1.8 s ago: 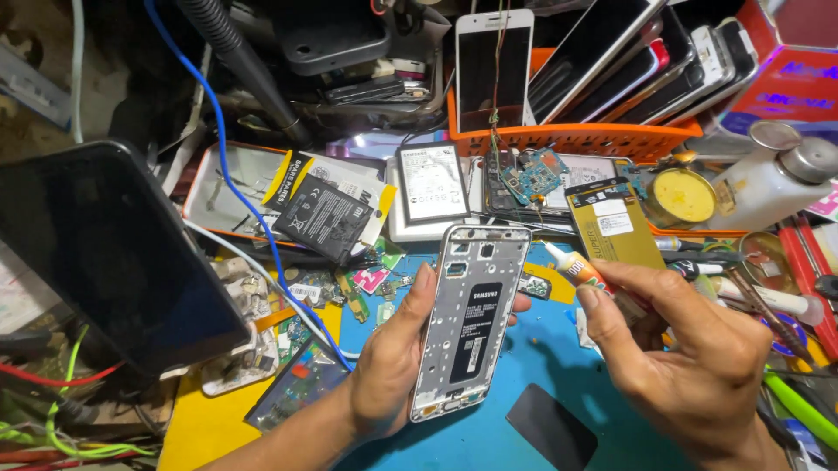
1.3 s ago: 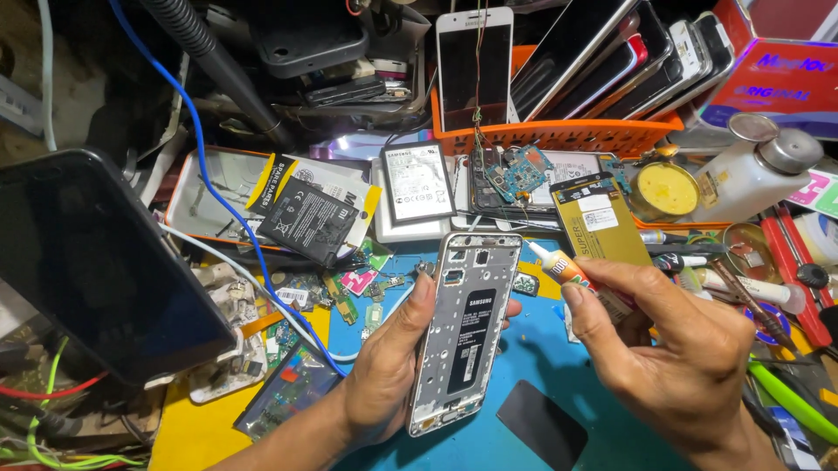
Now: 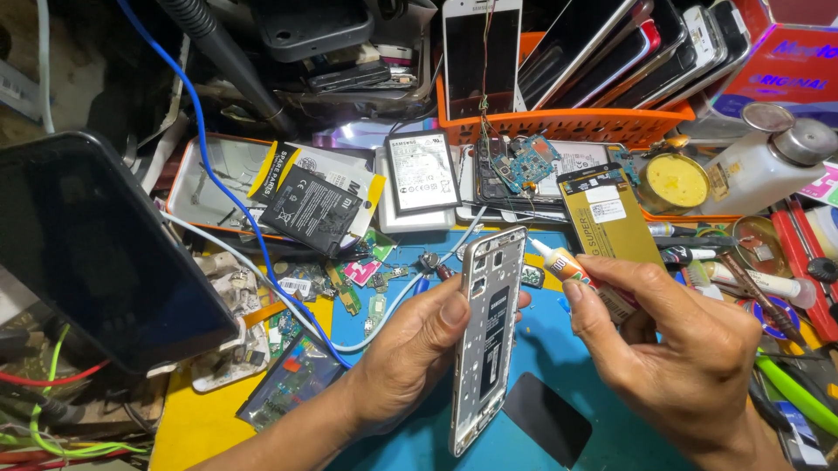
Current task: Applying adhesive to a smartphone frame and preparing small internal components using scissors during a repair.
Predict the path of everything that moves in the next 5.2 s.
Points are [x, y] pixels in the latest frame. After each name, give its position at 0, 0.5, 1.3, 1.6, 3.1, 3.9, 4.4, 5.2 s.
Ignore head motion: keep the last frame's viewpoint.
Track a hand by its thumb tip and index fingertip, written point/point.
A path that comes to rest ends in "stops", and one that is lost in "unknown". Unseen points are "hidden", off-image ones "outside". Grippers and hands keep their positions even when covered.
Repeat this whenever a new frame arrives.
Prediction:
Samsung smartphone frame: [487, 340] [487, 339] [485, 334] [481, 331] [474, 320] [462, 310] [453, 297] [450, 295]
adhesive tube: [584, 280] [580, 280] [569, 292] [565, 296] [555, 305] [548, 315] [544, 319] [539, 320]
left hand: [462, 299]/[515, 282] [461, 296]/[516, 280] [457, 293]/[511, 274] [453, 288]/[511, 284] [443, 277]/[496, 269] [425, 262]/[492, 259] [406, 251]/[477, 242] [402, 247]/[477, 240]
right hand: [577, 280]/[582, 260] [574, 281]/[577, 264] [564, 291]/[566, 277] [558, 294]/[559, 286] [549, 308]/[548, 297] [541, 311]/[537, 301] [539, 320]/[534, 304] [534, 321]/[528, 304]

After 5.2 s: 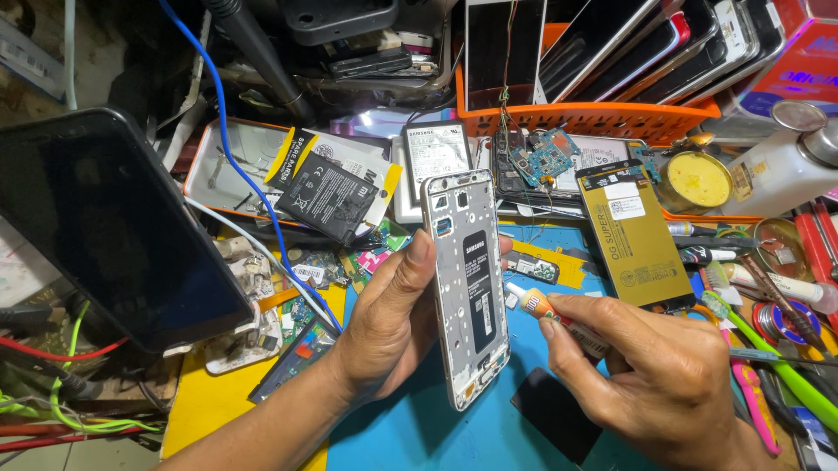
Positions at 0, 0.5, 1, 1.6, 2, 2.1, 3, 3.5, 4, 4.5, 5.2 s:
Samsung smartphone frame: [467, 289] [458, 278] [458, 279] [452, 272] [444, 264] [443, 265] [449, 270] [489, 314] [517, 337] [515, 331] [409, 239]
adhesive tube: [558, 318] [556, 321] [554, 323] [552, 331] [551, 337] [551, 337] [579, 284] [599, 270] [596, 296] [600, 306] [563, 339]
left hand: [422, 239]/[496, 234] [411, 229]/[486, 225] [413, 230]/[483, 223] [402, 224]/[474, 210] [390, 214]/[464, 201] [388, 213]/[466, 203] [397, 222]/[472, 209] [456, 286]/[508, 249] [509, 341]/[528, 249] [506, 335]/[529, 249] [332, 192]/[440, 176]
right hand: [552, 319]/[547, 302] [551, 320]/[548, 308] [547, 327]/[544, 308] [544, 334]/[540, 317] [540, 338]/[535, 322] [540, 339]/[534, 323] [577, 306]/[588, 269] [561, 305]/[609, 259] [536, 310]/[584, 286] [549, 306]/[588, 289] [519, 352]/[525, 298]

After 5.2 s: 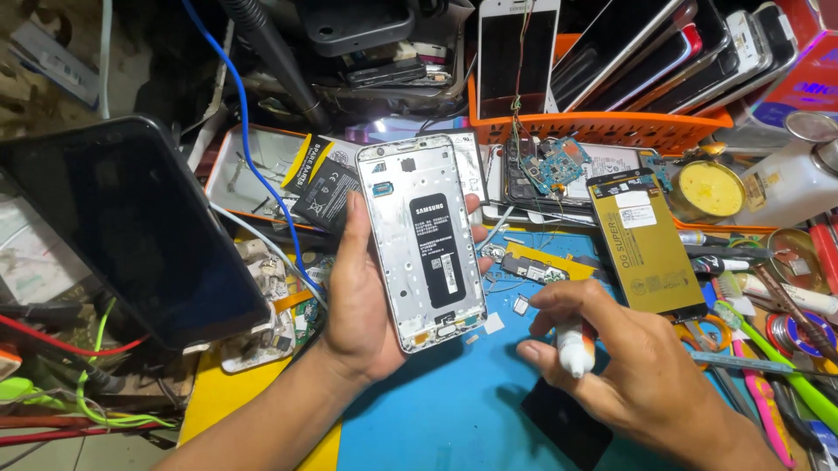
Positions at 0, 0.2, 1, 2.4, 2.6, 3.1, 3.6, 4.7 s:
Samsung smartphone frame: [423, 243] [422, 245] [423, 247] [449, 260] [451, 262] [465, 282] [487, 316] [492, 324]
adhesive tube: [575, 345] [547, 348] [537, 350] [492, 382] [492, 383] [536, 416] [662, 263] [650, 277]
left hand: [350, 197]/[454, 182] [351, 197]/[457, 185] [352, 198]/[456, 188] [390, 212]/[482, 205] [392, 214]/[485, 207] [415, 224]/[509, 235] [447, 242]/[540, 276] [460, 251]/[547, 297]
right hand: [530, 358]/[537, 304] [530, 377]/[526, 334] [530, 366]/[527, 340] [482, 396]/[486, 366] [483, 396]/[485, 369] [515, 426]/[512, 398] [645, 257]/[661, 246] [637, 274]/[642, 258]

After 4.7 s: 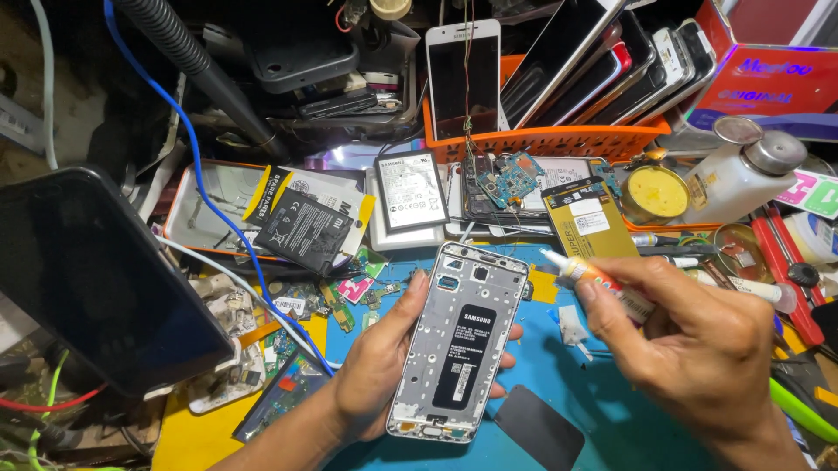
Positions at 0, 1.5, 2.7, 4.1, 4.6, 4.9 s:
Samsung smartphone frame: [458, 343] [469, 377] [433, 430] [445, 434] stops
adhesive tube: [602, 285] [625, 245] [579, 339] [394, 263] [393, 270] [385, 274]
small white tube cap: hidden hidden hidden [419, 337] [414, 339] [446, 287]
left hand: [420, 274]/[511, 311] [449, 295]/[524, 354] [464, 450]/[485, 368] [404, 279]/[417, 261] [416, 277]/[413, 260] [413, 276]/[411, 251]
right hand: [591, 284]/[594, 268] [616, 251]/[622, 230] [571, 348]/[565, 329] [564, 317]/[552, 292] [439, 349]/[438, 330] [464, 300]/[438, 270]

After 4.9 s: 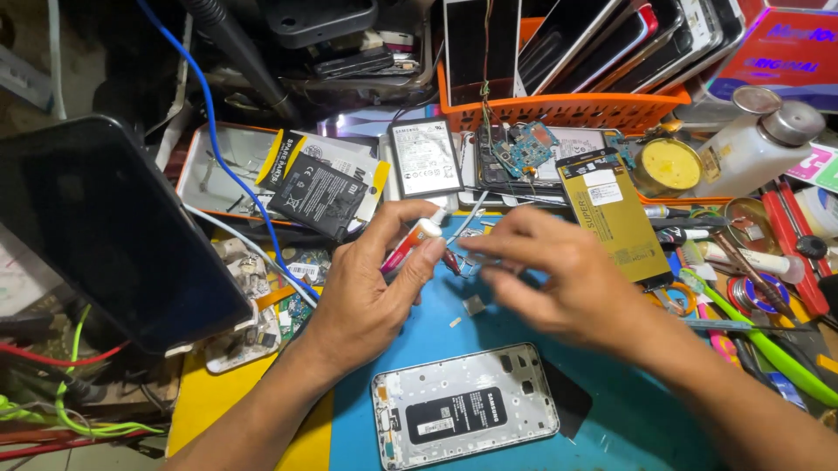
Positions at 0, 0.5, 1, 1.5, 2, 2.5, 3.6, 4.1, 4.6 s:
adhesive tube: [409, 245] [458, 286] [459, 287] [459, 299] [465, 300] [584, 295] [643, 352] stops
small white tube cap: [474, 258] [519, 252] [526, 256] [533, 280] [514, 292] hidden hidden [682, 377] [682, 377]
left hand: [438, 247]/[435, 221] [486, 294]/[501, 265] [484, 295]/[506, 260] [485, 312]/[510, 281] [489, 320]/[499, 234] [463, 298]/[447, 289] [498, 343]/[488, 298] [498, 336]/[495, 299] [494, 344]/[493, 355]
right hand: [487, 273]/[461, 242] [534, 262]/[524, 250] [540, 260]/[532, 251] [547, 283]/[534, 277] [518, 305]/[501, 271] [639, 320]/[640, 292] [553, 355]/[554, 353] [525, 348]/[560, 343] [612, 347]/[590, 348]

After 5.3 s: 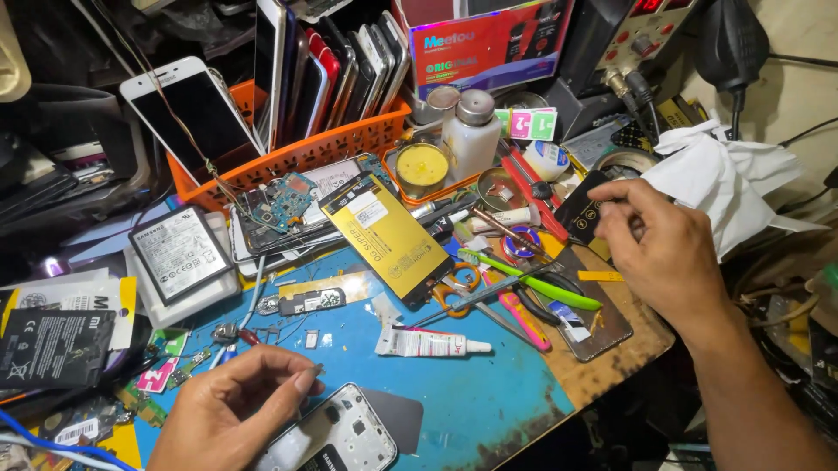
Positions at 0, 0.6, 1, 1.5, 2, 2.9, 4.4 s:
left hand: [309, 376]/[318, 383] [223, 369]/[238, 374] [247, 395]/[266, 395] [277, 407]/[294, 406] [277, 400]/[288, 401] [275, 400]/[299, 385] [290, 401]/[298, 411]
right hand: [612, 210]/[595, 197] [504, 259]/[477, 266] [313, 385]/[305, 373] [279, 401]/[282, 396] [293, 391]/[285, 377] [278, 388]/[279, 395] [328, 372]/[322, 371]

